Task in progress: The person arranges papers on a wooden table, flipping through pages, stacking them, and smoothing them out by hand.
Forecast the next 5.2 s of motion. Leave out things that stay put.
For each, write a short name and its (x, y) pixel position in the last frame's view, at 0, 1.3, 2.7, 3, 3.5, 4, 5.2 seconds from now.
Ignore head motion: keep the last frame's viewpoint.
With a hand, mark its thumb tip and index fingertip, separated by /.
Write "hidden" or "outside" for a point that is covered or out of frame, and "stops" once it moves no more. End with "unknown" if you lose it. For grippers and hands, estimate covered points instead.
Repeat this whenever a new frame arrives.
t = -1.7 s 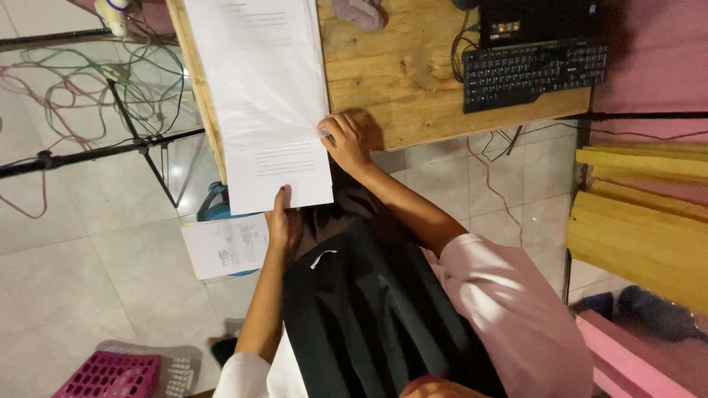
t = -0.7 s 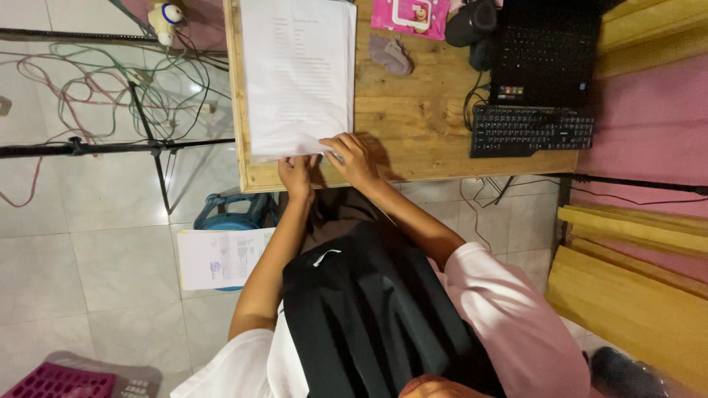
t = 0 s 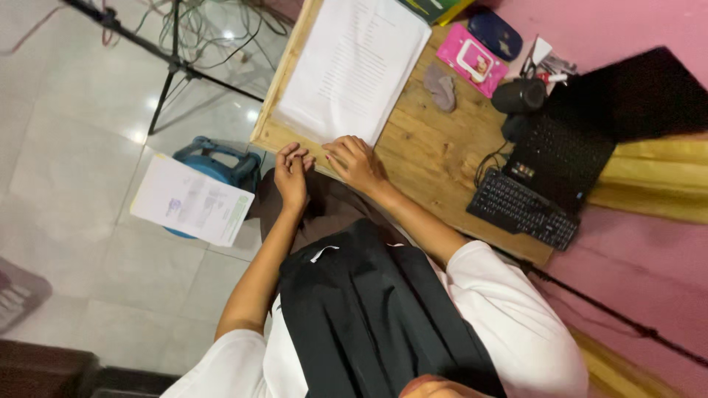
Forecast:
stamped white documents with green letterhead: (191, 200) (181, 205) (180, 200) (179, 203) (170, 221) (221, 188) (358, 67)
small gray cloth: (440, 86) (440, 86) (440, 86) (440, 86) (440, 86) (440, 86) (346, 51)
left hand: (296, 156)/(294, 145) (220, 229)/(205, 220) (214, 210)/(197, 198) (212, 211)/(194, 200) (151, 228)/(124, 213) (161, 220)/(157, 215) (321, 100)/(318, 93)
right hand: (328, 158)/(326, 148) (222, 188)/(222, 187) (175, 170)/(173, 159) (181, 181)/(183, 172) (190, 200)/(180, 200) (292, 110)/(270, 92) (361, 64)/(349, 52)

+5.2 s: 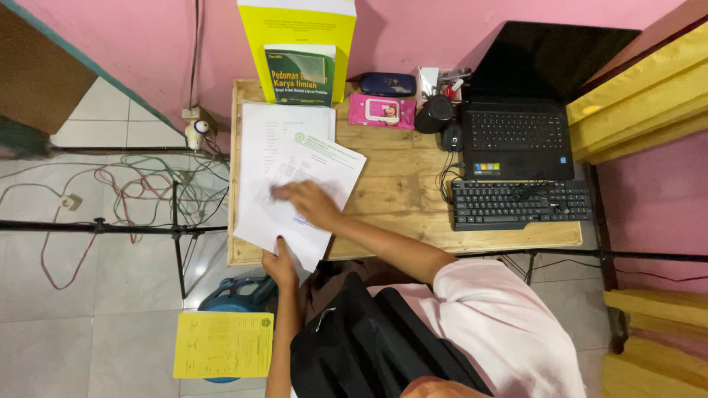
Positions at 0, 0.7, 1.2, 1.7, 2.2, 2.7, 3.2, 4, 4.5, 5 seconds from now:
clear plastic sleeve of papers: (271, 149) (271, 149) (271, 149) (193, 219) (163, 248) (174, 234) (152, 243) (159, 249) (155, 251) (148, 256)
stamped white documents with green letterhead: (301, 197) (265, 187) (279, 222) (200, 314) (250, 311) (239, 291) (248, 290) (249, 317) (242, 286) (255, 248)
small gray cloth: (282, 193) (389, 105) (292, 191) (355, 149) stops
left hand: (280, 239)/(277, 234) (245, 257)/(248, 243) (279, 272)/(281, 255) (186, 389)/(182, 386) (225, 375)/(223, 371) (221, 349)/(218, 345) (224, 352)/(224, 348) (225, 381)/(225, 376) (220, 343)/(220, 338) (247, 306)/(244, 300)
right hand: (296, 199)/(281, 196) (383, 121)/(385, 105) (297, 196)/(281, 194) (269, 224)/(266, 215) (256, 233)/(261, 230) (275, 232)/(277, 226) (278, 233)/(278, 230) (281, 229)/(261, 225) (286, 229)/(275, 228) (278, 249)/(270, 243)

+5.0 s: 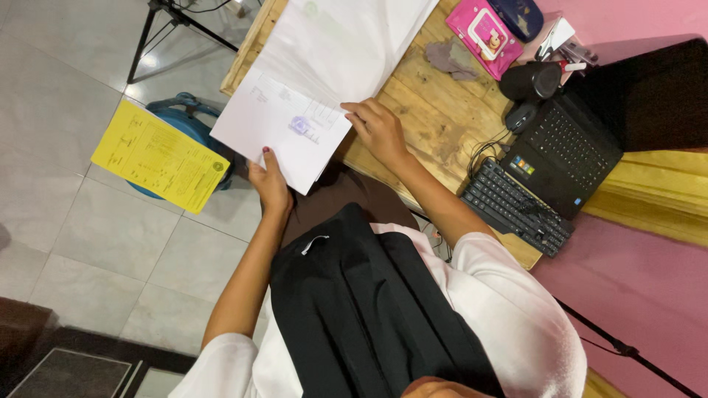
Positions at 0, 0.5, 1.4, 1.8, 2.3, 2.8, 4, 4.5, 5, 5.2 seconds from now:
clear plastic sleeve of papers: (345, 39) (343, 35) outside outside outside outside outside stops
stamped white documents with green letterhead: (308, 94) (339, 42) outside outside outside outside outside stops
yellow printed form: (159, 156) (159, 156) (159, 156) (159, 156) (159, 156) (159, 156) (82, 166) (31, 148) (254, 121) (310, 36)
white typed pages: hidden hidden hidden hidden hidden hidden (139, 135) (203, 105) (318, 52) outside
left hand: (269, 149)/(267, 141) (318, 77)/(319, 80) (379, 45)/(383, 26) outside outside (404, 19)/outside (160, 225)/(146, 225) (113, 226)/(128, 210) (186, 116)/(195, 106) (229, 84)/(235, 75)
right hand: (348, 116)/(345, 104) (345, 118)/(340, 110) (362, 91)/(367, 89) (377, 81)/(383, 77) (379, 80)/(385, 76) (376, 90)/(381, 86) (182, 176)/(194, 178) (191, 158)/(182, 150) (331, 60)/(317, 51) (418, 8)/(398, 5)

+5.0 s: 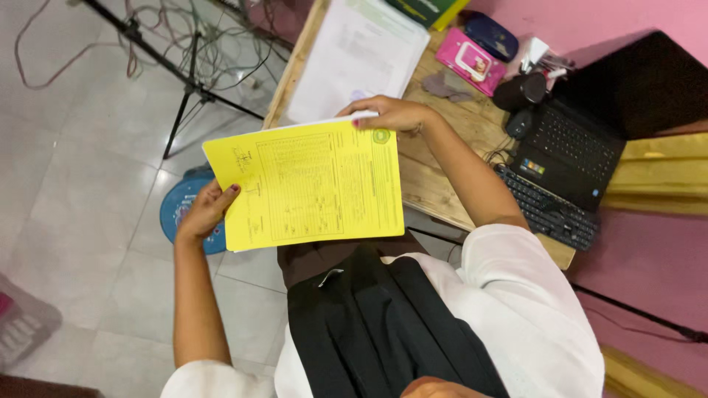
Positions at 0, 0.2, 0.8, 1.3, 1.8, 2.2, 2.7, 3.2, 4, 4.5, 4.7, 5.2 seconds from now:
yellow printed form: (310, 185) (328, 114) (339, 95) (332, 98) (329, 101) (258, 124) (352, 34) (359, 22) (333, 105) (340, 104) (341, 99) (354, 111)
white typed pages: (343, 118) (276, 88) hidden hidden hidden (330, 54) (342, 103) (348, 96) hidden hidden hidden (299, 99)
small gray cloth: (445, 86) (445, 86) (354, 92) (378, 41) (371, 55) (461, 50) (299, 128) (308, 126) (321, 126) (415, 131) stops
left hand: (237, 187)/(243, 178) (269, 155)/(274, 147) (300, 145)/(299, 139) (294, 146)/(292, 142) (290, 147)/(294, 146) (307, 129)/(317, 109) (316, 166)/(326, 149) (321, 160)/(336, 141) (294, 148)/(296, 143) (301, 153)/(302, 149) (309, 153)/(307, 146) (300, 149)/(302, 146)
right hand: (356, 123)/(343, 118) (423, 70)/(405, 70) (360, 104)/(355, 89) (378, 54)/(374, 35) (389, 70)/(379, 47) (457, 65)/(462, 53) (318, 138)/(305, 117) (333, 110)/(316, 98) (345, 136)/(334, 115) (390, 127)/(393, 136) (371, 126)/(378, 132) (388, 137)/(388, 137)

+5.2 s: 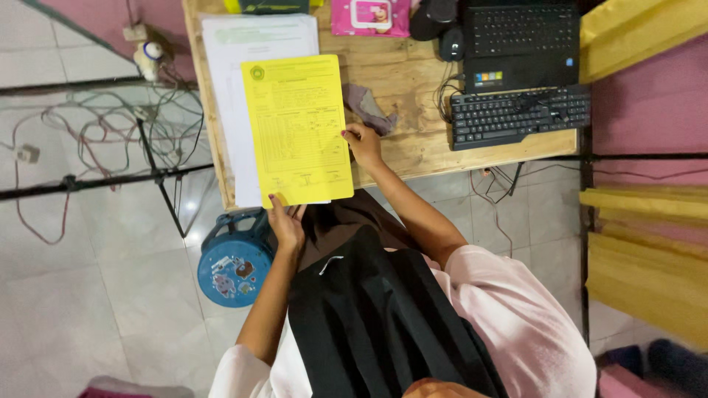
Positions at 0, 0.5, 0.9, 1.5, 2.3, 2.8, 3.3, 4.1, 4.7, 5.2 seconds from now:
yellow printed form: (298, 130) (437, 111) (499, 115) stops
white typed pages: (246, 155) (293, 140) (322, 139) (379, 134) (390, 132) (392, 137) (392, 144) (387, 134) (373, 142) (371, 140)
small gray cloth: (368, 108) (368, 108) (411, 132) (481, 172) (483, 105) (387, 150) (446, 90) (555, 124) (475, 101) (499, 107)
left hand: (275, 195)/(276, 190) (288, 198)/(280, 186) (301, 194)/(294, 181) (338, 174)/(335, 167) (342, 169)/(342, 158) (355, 187)/(368, 172) (353, 185)/(371, 173) (340, 158)/(337, 148) (325, 163)/(322, 156) (323, 166)/(318, 156)
right hand: (344, 131)/(345, 130) (468, 129)/(469, 126) (390, 138)/(399, 120) (473, 172)/(472, 170) (467, 121)/(476, 107) (378, 162)/(372, 141) (414, 119)/(412, 96) (479, 138)/(491, 124) (424, 126)/(427, 98) (431, 141)/(423, 110)

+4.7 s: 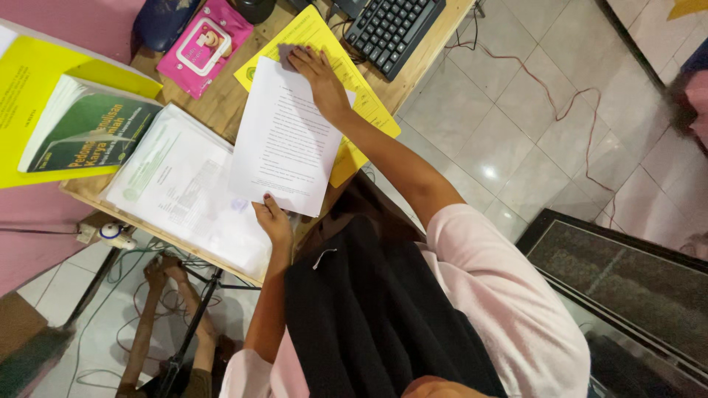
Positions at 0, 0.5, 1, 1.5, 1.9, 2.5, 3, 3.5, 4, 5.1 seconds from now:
clear plastic sleeve of papers: (186, 190) (186, 190) (186, 190) (186, 190) (186, 190) (186, 190) (186, 190) (186, 190) (199, 177) (224, 179)
stamped white documents with green letterhead: (189, 189) (189, 189) (189, 189) (189, 189) (189, 189) (189, 189) (189, 189) (189, 189) (196, 176) (221, 179)
white typed pages: (290, 137) (288, 137) (286, 137) (289, 138) (289, 132) (273, 127) (309, 97) (266, 120) (303, 127) (363, 184)
small gray cloth: (291, 56) (305, 51) (298, 62) (252, 78) (279, 133) (340, 85) stops
left hand: (267, 195)/(263, 188) (268, 199)/(260, 191) (267, 196)/(262, 187) (270, 196)/(265, 188) (267, 193)/(259, 183) (262, 216)/(265, 190) (283, 143)/(283, 138) (281, 169)/(279, 160) (277, 221)/(271, 215) (298, 192)/(297, 180)
right hand: (313, 83)/(286, 62) (329, 92)/(293, 76) (322, 92)/(289, 76) (290, 89)/(255, 80) (306, 136)/(286, 127) (313, 132)/(314, 111) (330, 113)/(326, 107) (338, 147)/(331, 137) (352, 143)/(346, 138) (407, 172)/(401, 165)

